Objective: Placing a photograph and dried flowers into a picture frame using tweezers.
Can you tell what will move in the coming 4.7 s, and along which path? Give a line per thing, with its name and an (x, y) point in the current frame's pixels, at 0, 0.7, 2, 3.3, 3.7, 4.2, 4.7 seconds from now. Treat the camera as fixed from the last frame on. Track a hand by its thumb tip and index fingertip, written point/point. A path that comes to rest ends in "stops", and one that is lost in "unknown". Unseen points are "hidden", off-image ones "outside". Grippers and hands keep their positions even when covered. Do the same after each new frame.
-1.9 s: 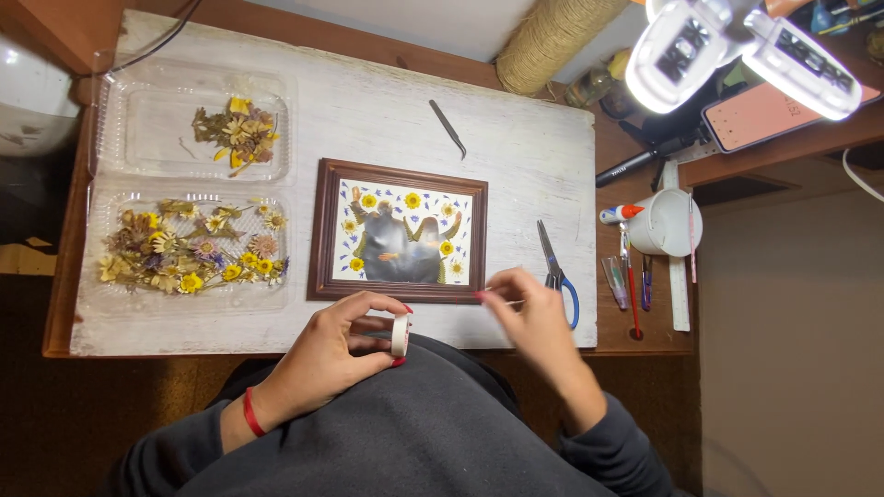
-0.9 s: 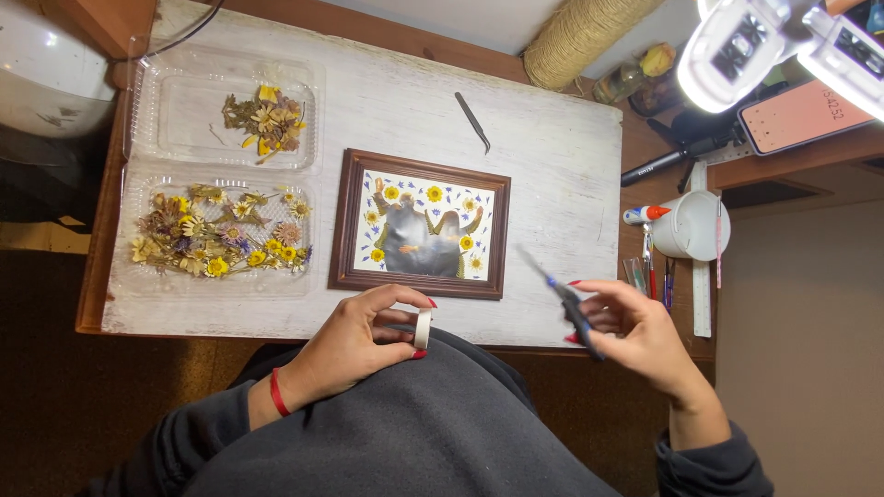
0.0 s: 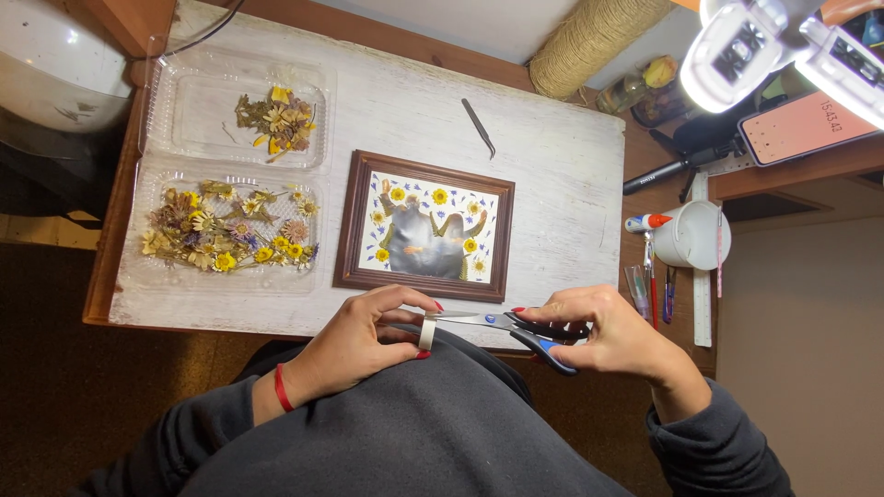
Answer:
small roll of white tape: (427, 333) (427, 333) (426, 325) (421, 115) stops
blue and black scissors: (506, 322) (500, 321) (504, 315) (601, 282) stops
tiny snippet of tape: hidden hidden hidden (479, 154) (529, 238) (533, 263) (531, 266)
left hand: (417, 350)/(440, 316) (416, 352)/(441, 313) (419, 351)/(441, 283) (448, 205)/(479, 163) (493, 288)/(531, 245) (494, 291)/(534, 260) (491, 292)/(533, 264)
right hand: (554, 350)/(519, 313) (549, 349)/(515, 313) (543, 348)/(511, 303) (560, 281)/(554, 272) (538, 260)/(514, 253) (536, 276)/(515, 271) (534, 278)/(514, 272)

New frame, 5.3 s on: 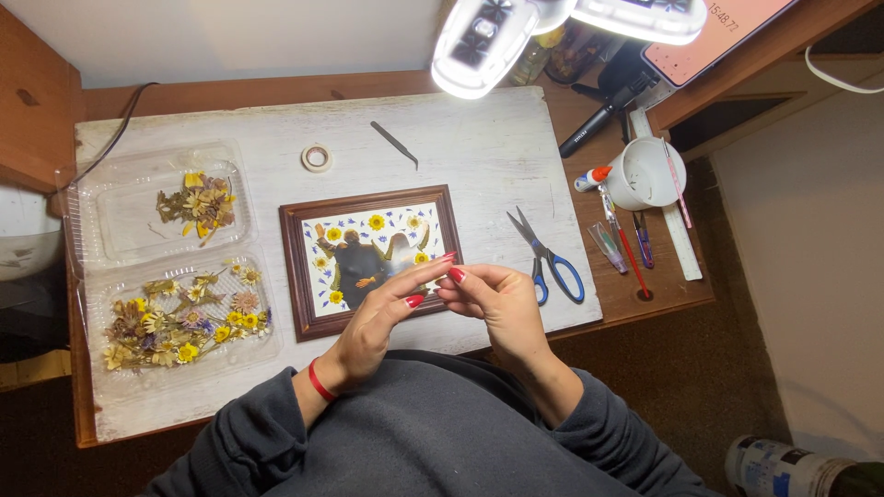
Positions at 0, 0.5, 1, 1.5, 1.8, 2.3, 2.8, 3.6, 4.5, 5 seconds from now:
curved metal tweezers: (395, 144) (395, 144) (395, 144) (395, 144) (395, 144) (395, 144) (395, 144) (395, 144) (380, 148) (369, 172)
left hand: (406, 307)/(447, 264) (408, 307)/(446, 264) (404, 302)/(446, 264) (402, 299)/(445, 262) (404, 302)/(445, 264) (404, 301)/(445, 264) (380, 269)/(434, 253) (269, 306)/(311, 278) (352, 309)/(330, 255) (363, 295)/(337, 243)
right hand: (461, 271)/(447, 272) (462, 272)/(447, 272) (460, 272)/(446, 274) (460, 272)/(446, 273) (460, 271)/(447, 273) (461, 270)/(447, 273) (488, 258)/(481, 255) (488, 236)/(489, 237) (388, 154)/(396, 152) (361, 186)/(356, 182)

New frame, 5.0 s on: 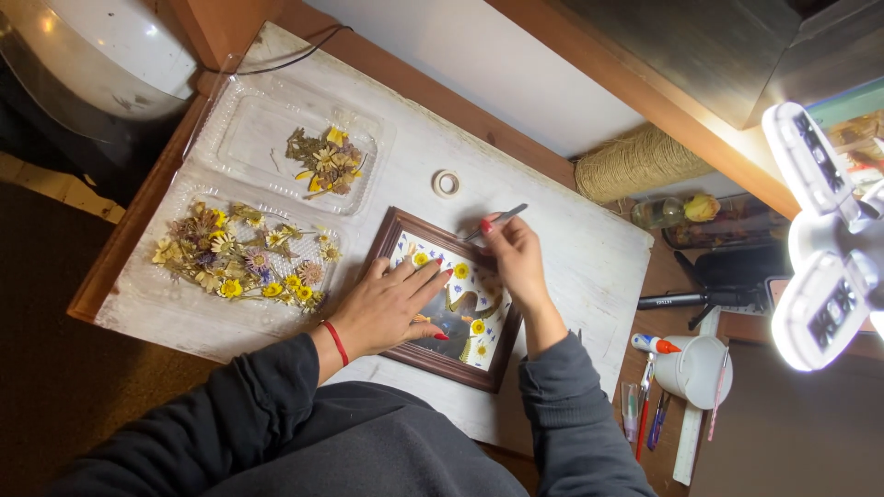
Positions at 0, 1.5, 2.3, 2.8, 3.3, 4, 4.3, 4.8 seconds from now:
curved metal tweezers: (500, 220) (492, 197) (494, 256) (500, 262) (501, 264) (502, 254) (489, 219) (450, 213)
left hand: (439, 332)/(445, 272) (426, 317)/(424, 268) (372, 251)/(440, 261) (375, 254)/(443, 263) (377, 255)/(445, 265) (392, 266)/(438, 259) (419, 295)/(426, 279) (429, 306)/(431, 268)
right hand: (488, 228)/(485, 220) (486, 204)/(491, 200) (488, 257)/(488, 252) (490, 263)/(492, 256) (487, 264)/(492, 260) (490, 255)/(492, 257) (484, 229)/(482, 224) (449, 228)/(444, 221)

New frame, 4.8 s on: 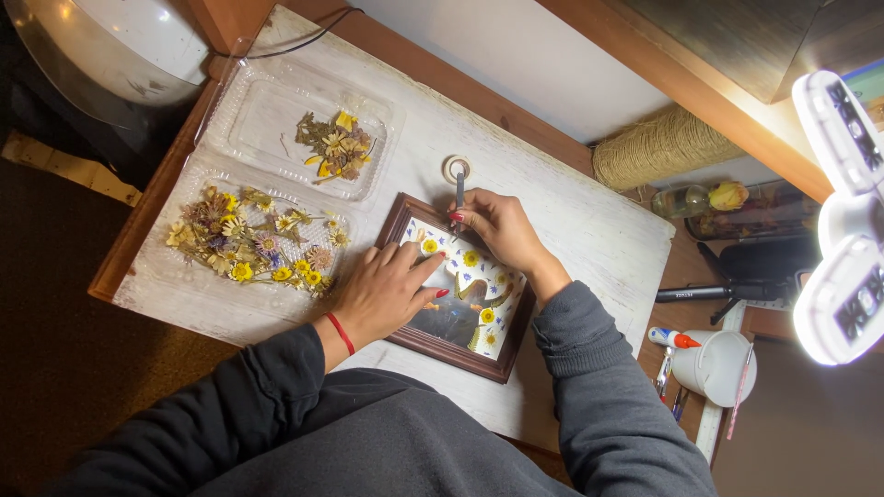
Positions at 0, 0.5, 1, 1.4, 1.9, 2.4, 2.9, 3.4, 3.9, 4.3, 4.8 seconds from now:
curved metal tweezers: (460, 200) (459, 202) (458, 203) (459, 203) (459, 203) (459, 204) (460, 203) (459, 208) (525, 181) (506, 181) (503, 182)
left hand: (437, 294)/(440, 256) (441, 295)/(444, 253) (444, 295)/(445, 251) (445, 294)/(445, 249) (447, 296)/(445, 252) (447, 297)/(445, 250) (447, 297)/(445, 251) (446, 296)/(443, 251) (474, 266)/(462, 220) (475, 251)/(466, 213) (475, 250)/(466, 213)
right hand: (459, 215)/(453, 208) (458, 217)/(454, 208) (457, 218)/(455, 211) (456, 217)/(454, 212) (454, 216)/(453, 212) (454, 217)/(454, 213) (459, 214)/(458, 211) (456, 219)/(457, 214) (519, 186)/(517, 183) (502, 185)/(503, 181) (496, 188)/(499, 188)

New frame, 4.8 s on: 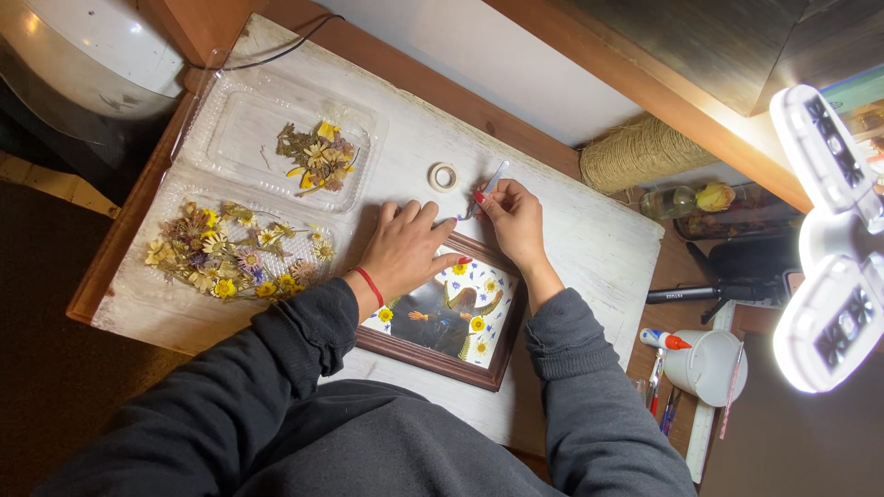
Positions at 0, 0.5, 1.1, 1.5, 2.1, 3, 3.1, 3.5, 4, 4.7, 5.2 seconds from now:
curved metal tweezers: (488, 189) (490, 192) (476, 234) (482, 244) (479, 244) (479, 244) (482, 245) (488, 243) (491, 242) (515, 215) (514, 208)
tiny blue dried petal: (460, 217) (460, 218) (440, 254) hidden hidden hidden hidden hidden hidden hidden hidden
left hand: (460, 260)/(450, 223) (457, 261)/(450, 223) (417, 297)/(418, 263) (425, 296)/(425, 259) (429, 298)/(430, 258) (431, 299)/(431, 257) (431, 300)/(431, 257) (431, 302)/(432, 261) (430, 305)/(430, 256) (433, 303)/(426, 249) (369, 349)/(365, 348)
right hand: (481, 196)/(484, 196) (484, 197)/(486, 199) (473, 237)/(475, 240) (473, 245)/(482, 251) (472, 244)/(480, 250) (472, 246)/(480, 251) (476, 246)/(483, 251) (482, 246)/(489, 250) (485, 244)/(492, 248) (510, 219)/(525, 210) (472, 212)/(469, 199)

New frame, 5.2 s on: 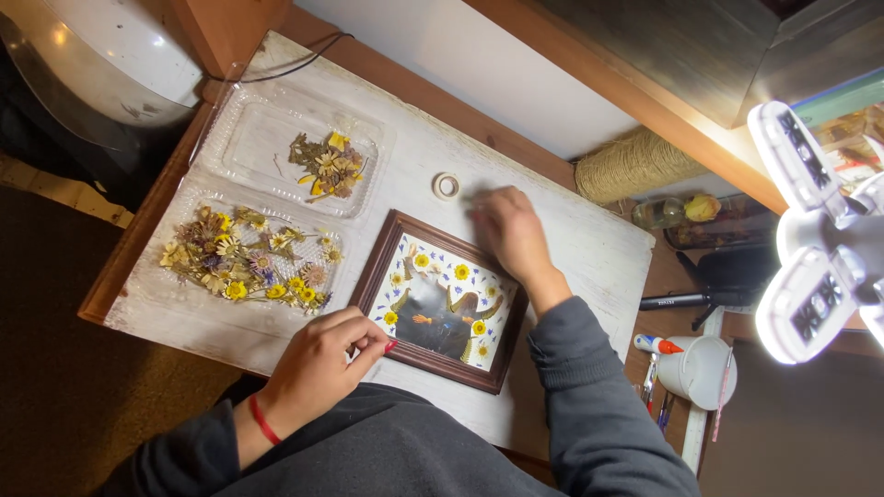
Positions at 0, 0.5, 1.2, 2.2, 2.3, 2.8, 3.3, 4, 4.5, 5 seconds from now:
small roll of white tape: (446, 185) (445, 182) (407, 423) (409, 406) (413, 409) (419, 424) (414, 422) (414, 413) stops
left hand: (384, 346)/(379, 346) (379, 361)/(373, 356) (403, 444)/(413, 424) (406, 441)/(403, 418) (411, 448)/(411, 425) (422, 463)/(424, 446) (420, 466)/(421, 403) (416, 454)/(431, 390) (417, 455)/(435, 404) (419, 450)/(437, 406)
right hand: (479, 218)/(476, 205) (454, 203)/(453, 189) (422, 427)/(416, 417) (425, 423)/(432, 384) (440, 407)/(423, 383) (447, 419)/(443, 380) (434, 428)/(444, 384) (423, 431)/(449, 380) (427, 429)/(456, 378) (442, 412)/(460, 374)

